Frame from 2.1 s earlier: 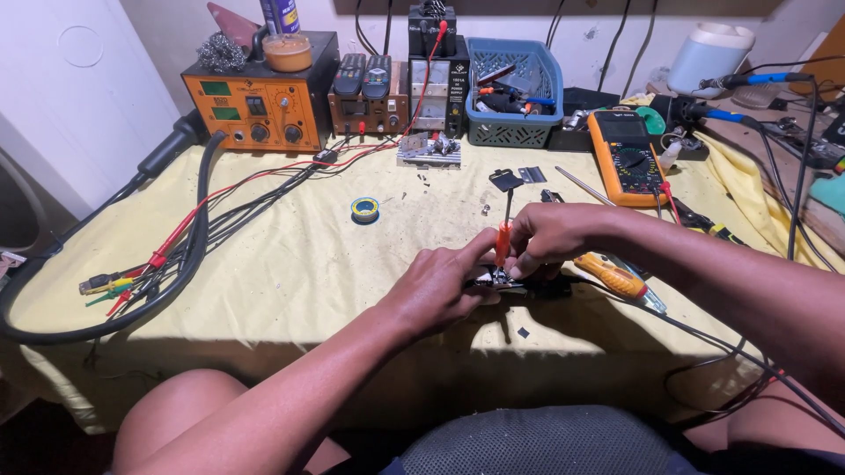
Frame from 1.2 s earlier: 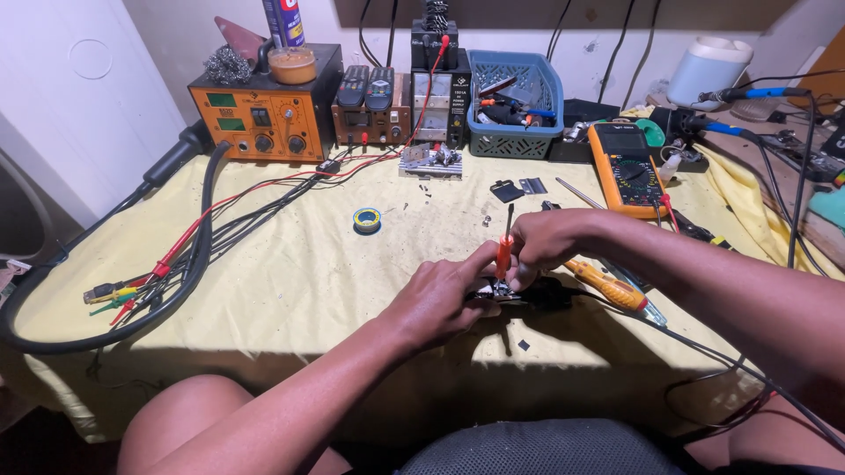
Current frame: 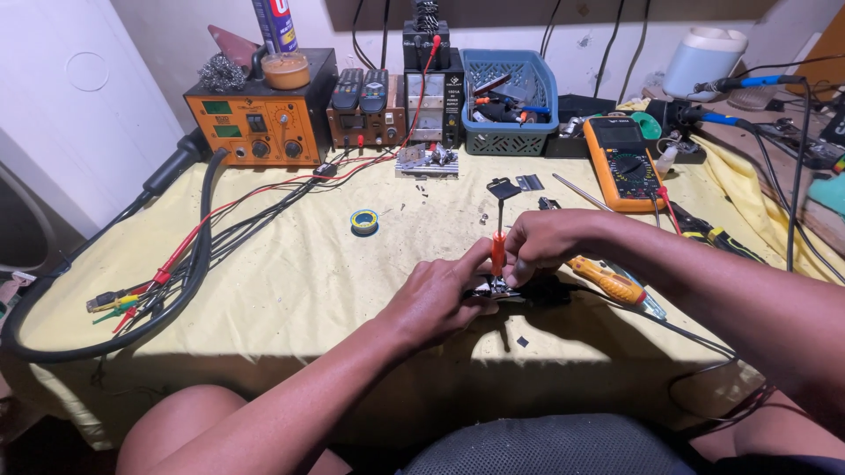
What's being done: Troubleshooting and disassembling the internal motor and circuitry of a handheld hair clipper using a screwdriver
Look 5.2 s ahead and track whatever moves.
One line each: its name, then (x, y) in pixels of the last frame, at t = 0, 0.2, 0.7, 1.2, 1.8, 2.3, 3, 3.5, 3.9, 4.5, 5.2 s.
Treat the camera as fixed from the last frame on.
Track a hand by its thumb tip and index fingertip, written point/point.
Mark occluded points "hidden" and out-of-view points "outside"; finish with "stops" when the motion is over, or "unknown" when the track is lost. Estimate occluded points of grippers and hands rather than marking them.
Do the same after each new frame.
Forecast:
small white clipper part: hidden hidden hidden hidden hidden hidden (538, 249) (531, 255) (552, 239) (528, 275) hidden
right hand: (511, 280)/(513, 280) (512, 281)/(513, 281) (513, 280)/(514, 279) (510, 283)/(515, 277) (507, 281)/(513, 276) (509, 279)/(514, 274) (542, 242)/(536, 242) (533, 250)/(530, 247) (554, 244)/(547, 235) (525, 279)/(522, 273) (574, 234)/(570, 228)

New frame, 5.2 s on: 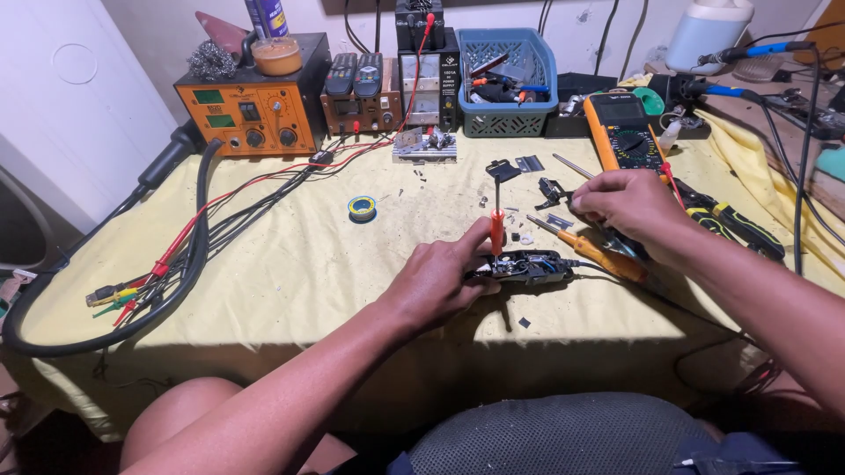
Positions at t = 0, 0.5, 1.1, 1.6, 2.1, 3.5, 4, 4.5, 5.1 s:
right hand: (575, 210)/(571, 204) (580, 241)/(569, 237) (577, 242)/(578, 243) (520, 261)/(515, 258) (520, 265)/(515, 262) (522, 268)/(523, 265) (522, 267)/(519, 264) (517, 264)/(518, 266) (526, 266)/(520, 264)

